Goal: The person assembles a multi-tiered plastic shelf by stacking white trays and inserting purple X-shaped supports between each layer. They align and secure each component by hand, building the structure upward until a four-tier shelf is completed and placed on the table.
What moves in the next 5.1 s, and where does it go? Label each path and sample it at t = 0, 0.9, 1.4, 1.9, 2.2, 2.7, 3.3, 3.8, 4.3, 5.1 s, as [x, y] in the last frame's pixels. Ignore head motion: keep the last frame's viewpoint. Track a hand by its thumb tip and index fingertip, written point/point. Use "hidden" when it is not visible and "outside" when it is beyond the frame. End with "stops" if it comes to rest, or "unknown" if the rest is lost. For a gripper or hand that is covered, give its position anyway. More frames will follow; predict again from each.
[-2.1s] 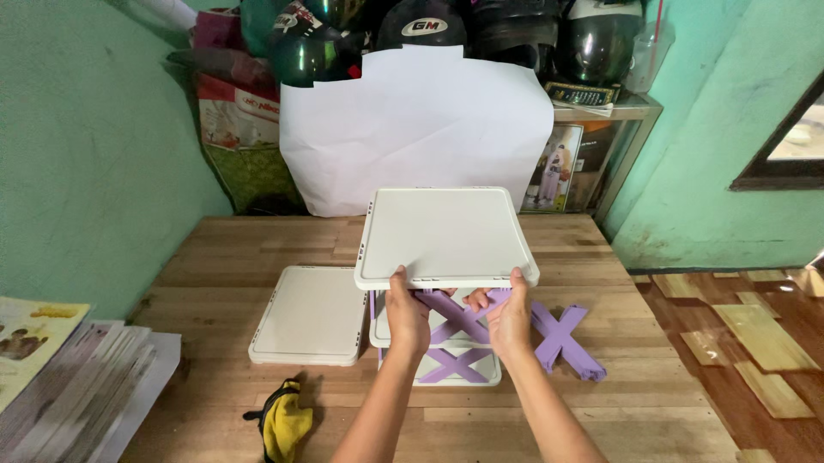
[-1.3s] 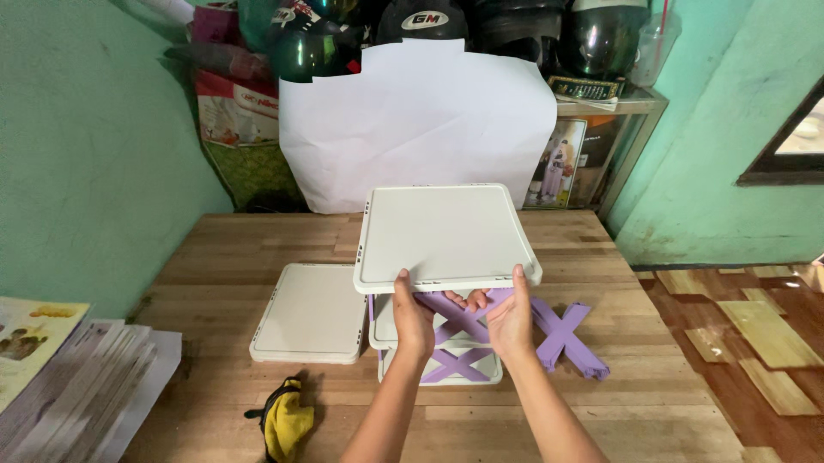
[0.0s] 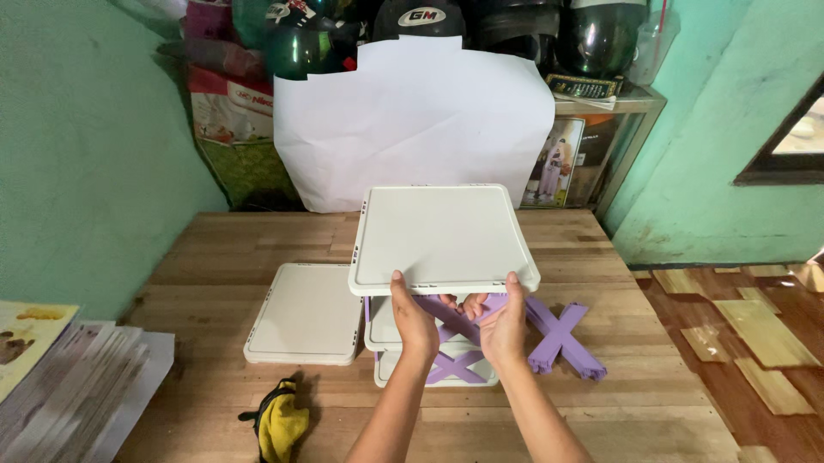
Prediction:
purple X-shaped support: [559, 331] [559, 331] [559, 331] [559, 331] [559, 331] [559, 331] [559, 331] [559, 331] [562, 333] [570, 302]
left hand: [394, 274]/[432, 279] [399, 274]/[434, 281] [440, 281]/[440, 289] [442, 278]/[443, 289] [402, 282]/[427, 277] [405, 280]/[417, 300] [407, 278]/[417, 300] [427, 303]/[444, 312] [453, 330]/[445, 329] [455, 328]/[448, 328]
right hand: [517, 274]/[486, 300] [514, 279]/[491, 281] [489, 280]/[485, 289] [490, 278]/[488, 289] [491, 277]/[489, 286] [487, 277]/[489, 302] [489, 275]/[486, 295] [522, 291]/[499, 287] [583, 361]/[593, 346] [581, 340]/[590, 334]

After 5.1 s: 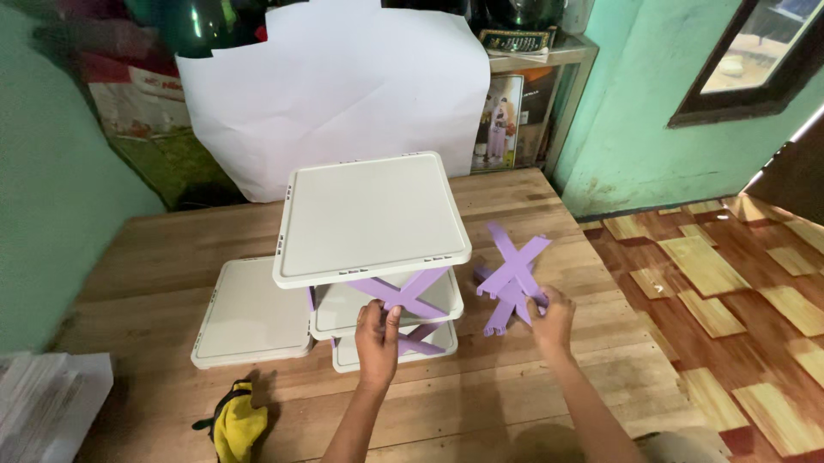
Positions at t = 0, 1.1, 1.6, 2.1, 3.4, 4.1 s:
white and purple tiered plastic shelf: [376, 257] [359, 273] [359, 269] [361, 267] [363, 267] [367, 260]
purple X-shaped support: [516, 264] [392, 198] [390, 212] [388, 216] [391, 214] [397, 222]
left hand: [398, 307]/[392, 306] [342, 268]/[338, 252] [342, 272]/[336, 262] [340, 273]/[336, 262] [388, 286]/[339, 239] [384, 277]/[353, 246]
right hand: [529, 299]/[536, 292] [417, 250]/[437, 232] [416, 257]/[436, 237] [415, 258]/[436, 237] [407, 278]/[439, 235] [409, 273]/[441, 240]

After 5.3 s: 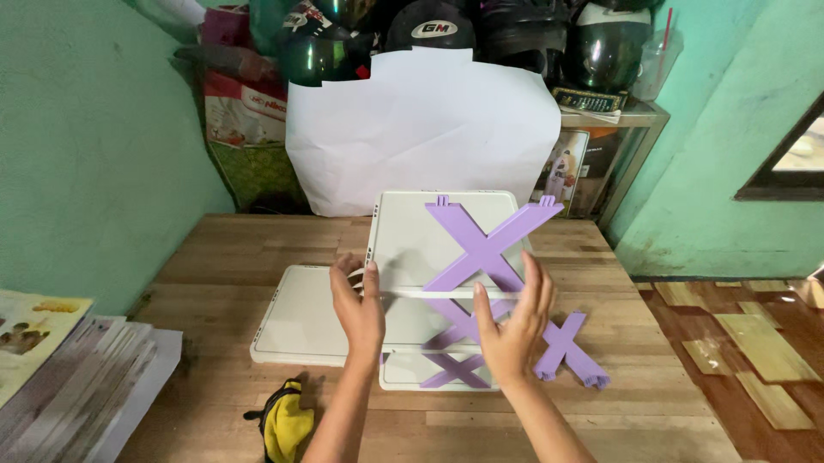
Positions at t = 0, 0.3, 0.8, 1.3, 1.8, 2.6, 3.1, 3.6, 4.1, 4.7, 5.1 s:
white and purple tiered plastic shelf: [448, 288] [449, 286] [452, 285] [445, 288] [443, 278] [456, 278] [456, 274] [458, 274] [454, 285] stops
purple X-shaped support: [487, 250] [483, 246] [525, 243] [536, 218] [534, 183] [525, 170] stops
purple X-shaped support: [563, 341] [563, 341] [563, 341] [563, 341] [563, 341] [561, 340] [562, 339] [614, 284] [564, 224] [481, 235] [476, 236]
left hand: [371, 267]/[355, 258] [371, 264]/[361, 250] [417, 296]/[388, 279] [385, 275]/[351, 263] [389, 277]/[365, 262] [425, 301]/[379, 286] [424, 300]/[378, 285] [420, 300]/[366, 289] [424, 284]/[396, 252] [423, 282]/[424, 270] [422, 283]/[423, 272]
right hand: [475, 287]/[525, 254] [435, 270]/[501, 238] [455, 274]/[539, 255] [486, 282]/[523, 244] [518, 248]/[519, 232] [577, 358]/[588, 349] [580, 366]/[590, 355] [601, 326]/[613, 318] [551, 275]/[568, 251] [491, 274]/[509, 248] [487, 277]/[507, 251]

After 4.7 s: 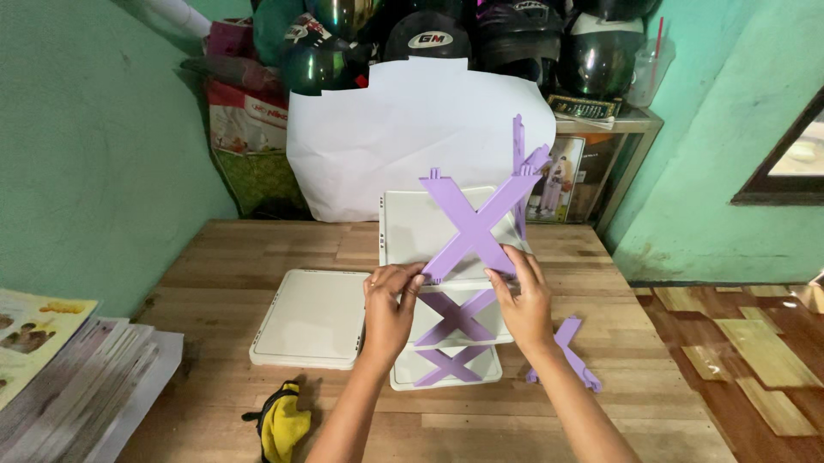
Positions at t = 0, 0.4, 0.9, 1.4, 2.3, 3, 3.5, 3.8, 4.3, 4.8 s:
purple X-shaped support: [475, 230] [471, 232] [474, 239] [472, 241] [473, 238] [471, 241] [472, 241] [470, 239] [461, 236] [461, 242]
left hand: [422, 278]/[423, 267] [421, 279]/[422, 269] [432, 276]/[425, 269] [433, 269]/[430, 264] [443, 275]/[431, 258] [493, 250]/[455, 246] [492, 252]/[454, 246] [496, 253]/[455, 250] [393, 270]/[398, 265] [418, 266]/[428, 278]
right hand: [487, 271]/[504, 246] [484, 274]/[501, 249] [502, 261]/[505, 254] [500, 263]/[503, 259] [499, 264]/[504, 259] [503, 264]/[490, 268] [508, 270]/[498, 263] [508, 267]/[496, 264] [434, 246]/[479, 220] [427, 253]/[474, 227]

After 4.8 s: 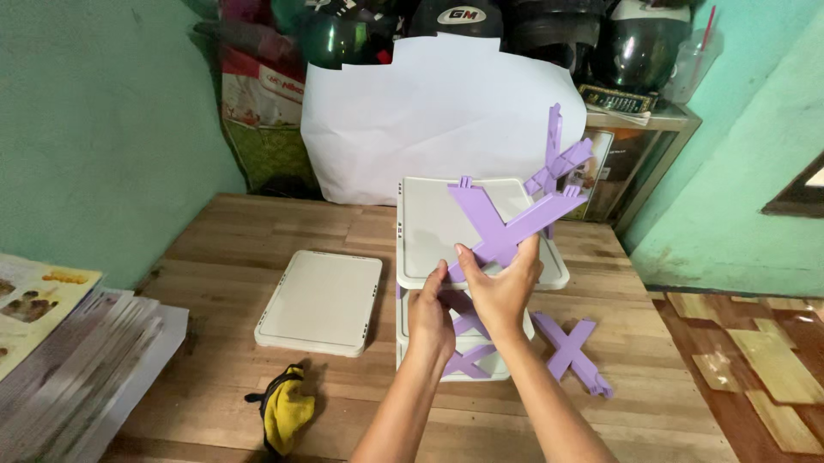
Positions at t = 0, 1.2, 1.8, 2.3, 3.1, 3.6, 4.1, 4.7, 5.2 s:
purple X-shaped support: [555, 170] [556, 173] [526, 144] [461, 149] [456, 144] stops
purple X-shaped support: [502, 242] [504, 245] [567, 218] [567, 198] [570, 182] stops
purple X-shaped support: [569, 349] [569, 349] [569, 349] [569, 349] [570, 345] [570, 347] [577, 338] [606, 296] [655, 245]
left hand: [443, 262]/[453, 276] [407, 259]/[413, 265] [467, 301]/[463, 302] [379, 270]/[359, 270] [400, 266]/[388, 257] [399, 266]/[388, 255] [398, 266]/[385, 256] [401, 265]/[388, 257] [422, 263]/[406, 241]
right hand: [457, 250]/[512, 225] [441, 288]/[519, 268] [504, 280]/[547, 255] [539, 275]/[536, 237] [590, 355]/[594, 346] [592, 373]/[607, 356] [602, 365]/[612, 352] [621, 338]/[627, 320] [663, 301]/[676, 280]

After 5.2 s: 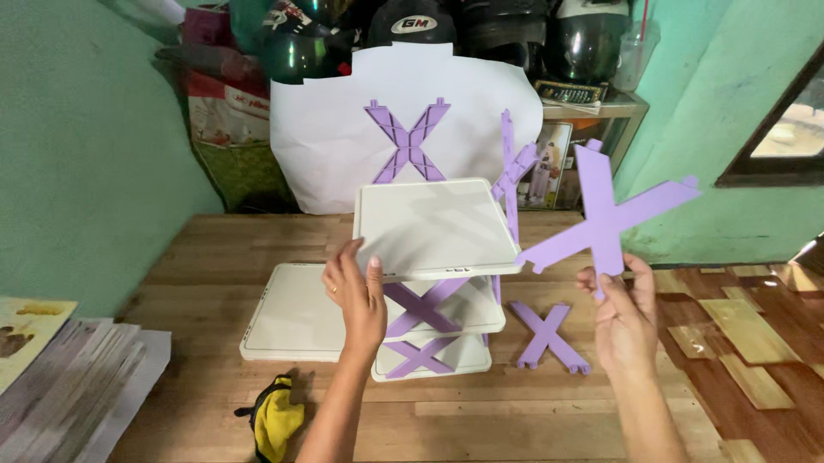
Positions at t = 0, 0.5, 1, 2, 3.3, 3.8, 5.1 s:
purple X-shaped support: [603, 226] [446, 211] [427, 223] [427, 231] [432, 236] [429, 232] [438, 239]
left hand: [377, 260]/[362, 241] [393, 267]/[399, 255] [378, 267]/[378, 255] [376, 270]/[377, 264] [374, 275]/[378, 270] [371, 276]/[375, 272] [329, 343]/[320, 341]
right hand: [606, 278]/[616, 257] [467, 255]/[470, 235] [447, 260]/[455, 241] [448, 252]/[451, 245] [432, 264]/[451, 239] [405, 247]/[419, 239] [394, 322]/[402, 295]

